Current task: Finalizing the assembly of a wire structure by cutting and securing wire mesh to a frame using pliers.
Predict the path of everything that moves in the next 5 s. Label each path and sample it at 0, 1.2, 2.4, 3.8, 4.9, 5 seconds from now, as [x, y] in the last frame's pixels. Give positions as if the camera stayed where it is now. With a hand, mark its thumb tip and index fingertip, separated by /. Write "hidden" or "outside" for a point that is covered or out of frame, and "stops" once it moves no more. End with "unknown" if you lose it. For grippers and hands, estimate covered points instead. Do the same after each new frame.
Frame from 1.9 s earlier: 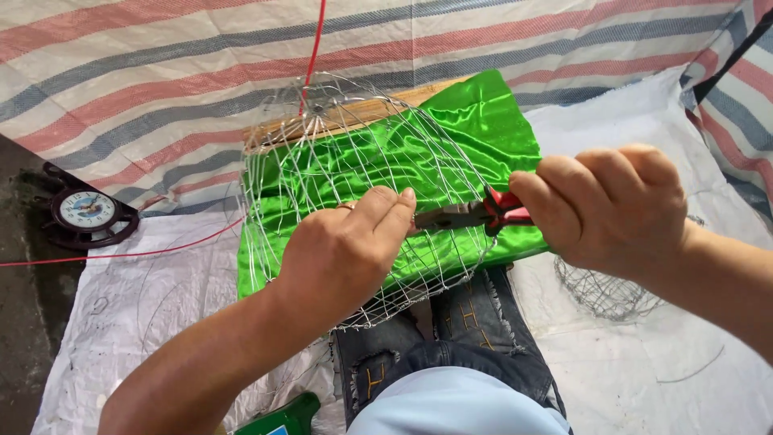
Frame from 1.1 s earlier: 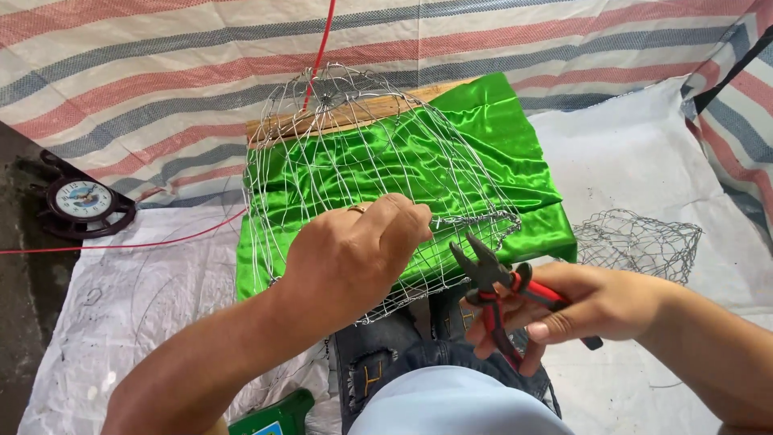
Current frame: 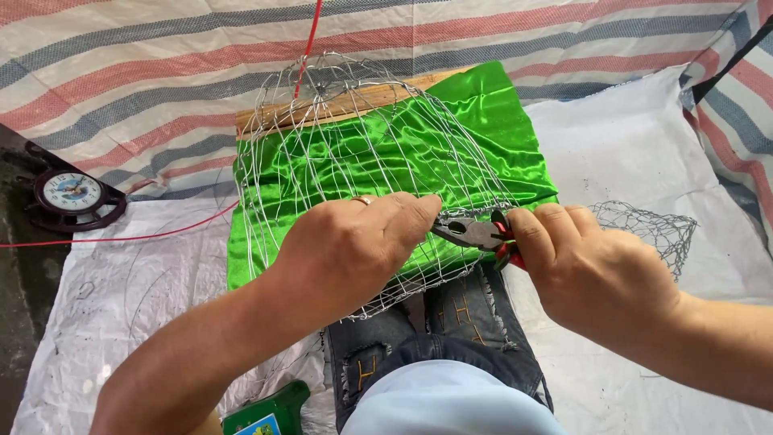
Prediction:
dome-shaped wire cage: [362, 187] [371, 183] [371, 189] [373, 200] stops
red and black pliers: [498, 236] [526, 245] [511, 244] [482, 234] [485, 254] [482, 250]
left hand: [409, 224]/[432, 197] [410, 233]/[416, 237] [415, 258]/[400, 258] [367, 246]/[374, 201] [416, 242]/[436, 231] [408, 244]/[408, 238]
right hand: [519, 239]/[522, 197] [558, 282]/[537, 282] [537, 276]/[513, 280] [497, 259]/[476, 257] [493, 279]/[481, 279] [495, 279]/[479, 275]

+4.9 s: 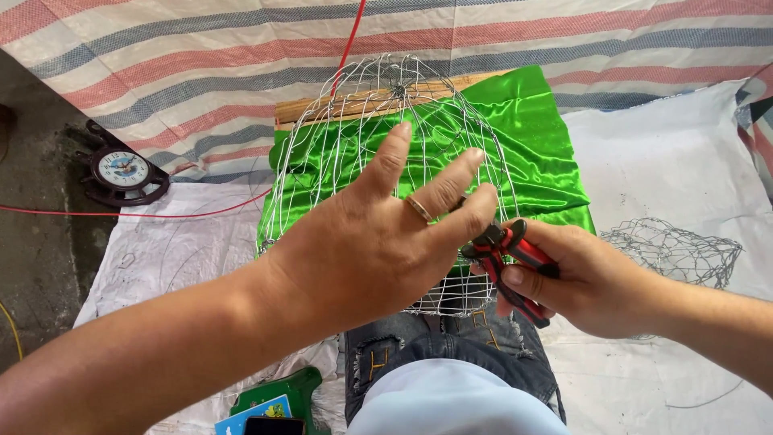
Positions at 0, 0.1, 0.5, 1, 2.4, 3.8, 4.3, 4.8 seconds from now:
dome-shaped wire cage: [389, 187] [389, 187] [389, 187] [389, 187] [342, 151] [344, 166] [352, 162] [367, 166]
red and black pliers: [501, 250] [499, 246] [493, 245] [491, 250] [520, 290] [484, 236] [484, 242] [486, 242]
left hand: [431, 229]/[452, 220] [424, 231]/[424, 226] [408, 229]/[421, 220] [394, 258]/[381, 154] [227, 108]/[237, 107] [343, 256]/[338, 261] [360, 253]/[368, 267] [396, 259]/[401, 269]
right hand: [507, 276]/[496, 275] [509, 276]/[494, 271] [501, 275]/[483, 271] [501, 285]/[485, 274] [514, 326]/[490, 288] [516, 247]/[483, 206] [516, 247]/[488, 207] [510, 244]/[490, 213]

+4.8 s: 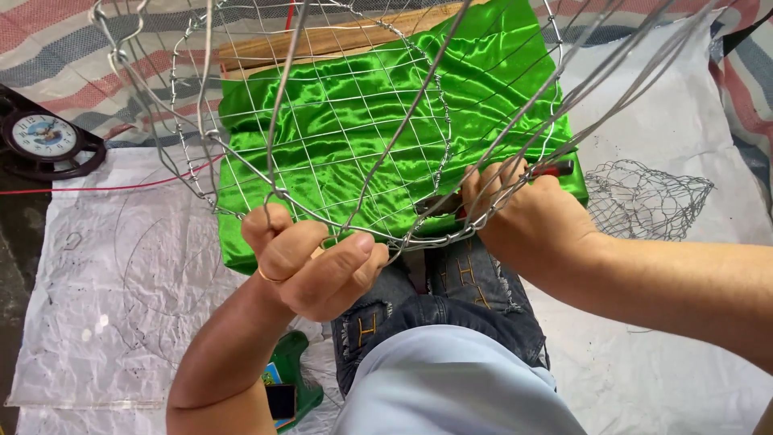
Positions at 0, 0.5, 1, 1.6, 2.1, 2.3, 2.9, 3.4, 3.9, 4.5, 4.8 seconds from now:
dome-shaped wire cage: [332, 115] [329, 101] [305, 91] [286, 61] [258, 73] [286, 94] [315, 100] [325, 107] [309, 93] [324, 84] [303, 79]
red and black pliers: [473, 197] [476, 205] [460, 199] [475, 207] [472, 234] [464, 261] [448, 296] [449, 290] [438, 239] [424, 203] [428, 250]
left hand: [376, 227]/[383, 240] [332, 214]/[321, 226] [226, 182]/[238, 191] [205, 151]/[203, 149] [124, 161]/[118, 181] [115, 157]/[122, 171] [146, 172]/[135, 186] [155, 175]/[142, 193] [171, 160]/[153, 161] [202, 146]/[193, 142] [172, 151]/[157, 148]
right hand: [500, 197]/[477, 164] [504, 205]/[475, 172] [469, 205]/[474, 175] [444, 188]/[466, 176] [490, 261]/[453, 264] [497, 287]/[450, 294] [492, 315]/[441, 331] [484, 305]/[449, 332] [453, 254]/[428, 231] [416, 196]/[411, 167] [440, 282]/[409, 267]

